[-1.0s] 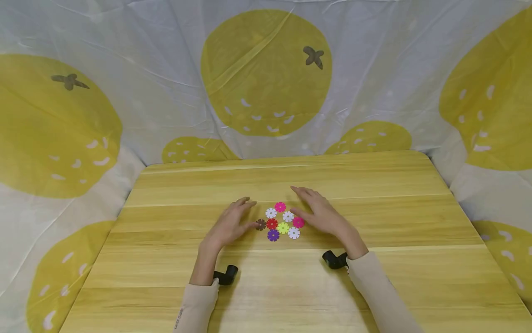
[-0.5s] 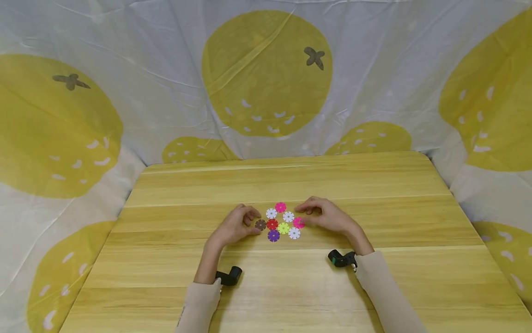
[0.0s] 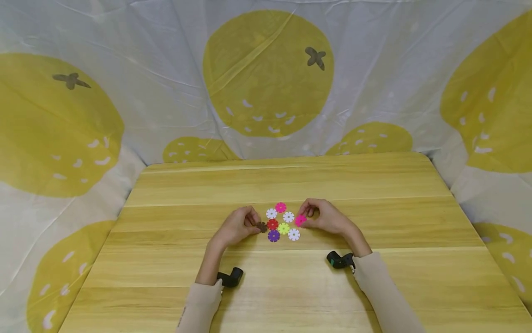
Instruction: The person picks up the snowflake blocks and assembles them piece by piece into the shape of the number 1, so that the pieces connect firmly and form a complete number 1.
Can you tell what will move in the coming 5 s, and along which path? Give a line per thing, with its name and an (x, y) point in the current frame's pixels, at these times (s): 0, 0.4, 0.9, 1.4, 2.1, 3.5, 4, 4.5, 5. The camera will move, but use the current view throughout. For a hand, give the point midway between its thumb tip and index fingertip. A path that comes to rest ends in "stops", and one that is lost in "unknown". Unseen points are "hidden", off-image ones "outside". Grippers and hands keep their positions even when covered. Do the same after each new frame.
brown snowflake block: (262, 227) (266, 222) (264, 213) (269, 212) (272, 213) (271, 214) (266, 213) (260, 211) (256, 212)
pink snowflake block: (301, 219) (300, 218) (297, 212) (283, 210) (281, 210) (279, 213) (275, 214) (270, 212) (265, 213)
left hand: (253, 227) (256, 223) (256, 212) (261, 213) (264, 212) (267, 214) (270, 215) (265, 213) (262, 214)
right hand: (295, 221) (293, 217) (291, 211) (279, 209) (277, 206) (274, 209) (273, 211) (285, 223) (288, 233)

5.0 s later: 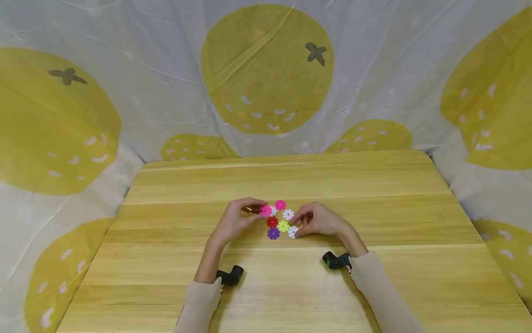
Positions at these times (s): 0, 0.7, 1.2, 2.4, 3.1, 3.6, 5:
white snowflake block: (293, 231) (292, 220) (283, 211) (278, 210) (278, 211) (277, 210) (266, 206)
right hand: (287, 231) (286, 219) (278, 209) (274, 208) (274, 209) (275, 207) (283, 214)

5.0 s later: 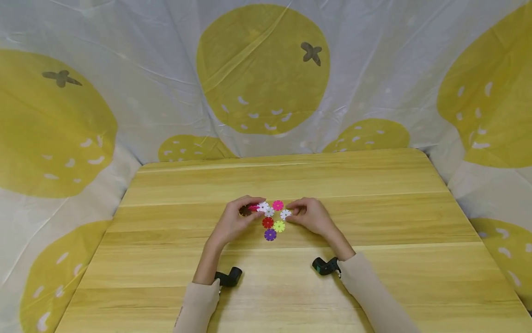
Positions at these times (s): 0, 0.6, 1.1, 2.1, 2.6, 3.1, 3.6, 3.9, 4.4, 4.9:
pink snowflake block: (254, 208) (256, 210) (257, 211) (258, 213) (259, 214) (259, 214) (255, 214) (249, 214) stops
white snowflake block: (286, 215) (286, 214) (278, 208) (275, 212) (275, 213) (276, 213) (270, 213) (266, 211) stops
right hand: (280, 215) (281, 211) (275, 207) (271, 210) (273, 210) (272, 208) (268, 209) (273, 213) (275, 226) (276, 225)

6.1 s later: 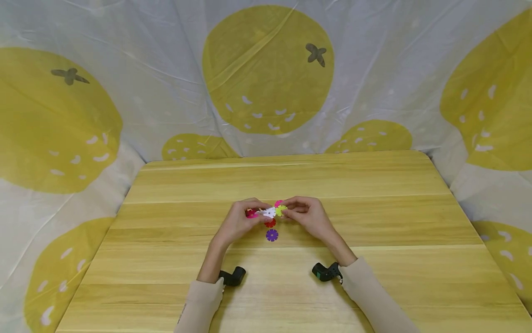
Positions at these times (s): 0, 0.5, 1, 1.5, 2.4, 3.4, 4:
white snowflake block: (261, 213) (261, 213) (261, 213) (258, 214) (258, 212) (248, 212) (243, 211)
white snowflake block: (269, 213) (270, 213) (270, 214) (267, 214) (266, 212) (255, 209) (251, 208)
yellow snowflake block: (281, 212) (278, 212) (277, 213) (276, 213) (275, 211) (264, 207) (260, 207)
left hand: (266, 215) (267, 215) (267, 215) (265, 216) (266, 213) (261, 209) (256, 208)
right hand: (277, 210) (275, 211) (276, 211) (273, 210) (273, 208) (273, 213) (269, 233)

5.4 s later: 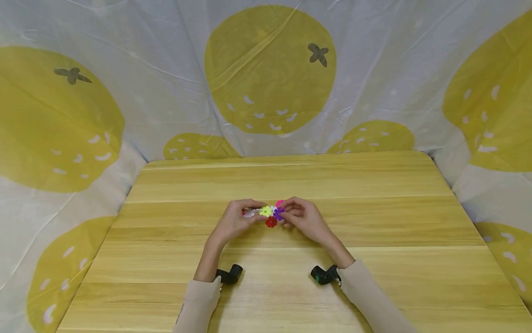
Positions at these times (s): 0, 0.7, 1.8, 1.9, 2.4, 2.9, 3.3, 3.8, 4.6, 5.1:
white snowflake block: (256, 213) (257, 213) (258, 214) (258, 215) (258, 216) (260, 215) (259, 216) (257, 216) (247, 212) (243, 213)
yellow snowflake block: (265, 211) (267, 212) (269, 215) (268, 216) (268, 218) (270, 215) (269, 216) (266, 216) (255, 211) (251, 212)
purple snowflake block: (278, 214) (277, 213) (278, 216) (277, 216) (277, 219) (277, 215) (277, 216) (274, 215) (264, 210) (260, 211)
right hand: (275, 213) (273, 213) (274, 215) (273, 216) (273, 217) (273, 214) (273, 213) (271, 212) (272, 215) (266, 223)

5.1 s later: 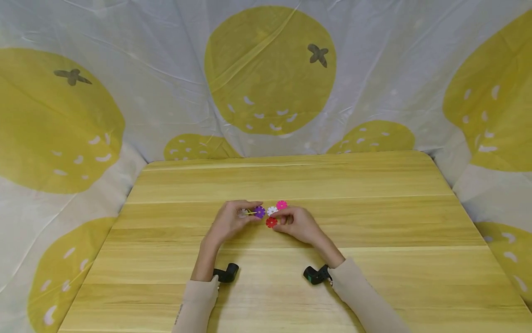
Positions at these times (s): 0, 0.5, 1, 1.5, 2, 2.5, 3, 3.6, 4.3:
red snowflake block: (272, 222) (274, 226) (277, 225) (277, 212) stops
left hand: (255, 213) (256, 213) (259, 213) (260, 213) (262, 214) (263, 216) stops
right hand: (266, 224) (267, 228) (271, 225) (271, 212) stops

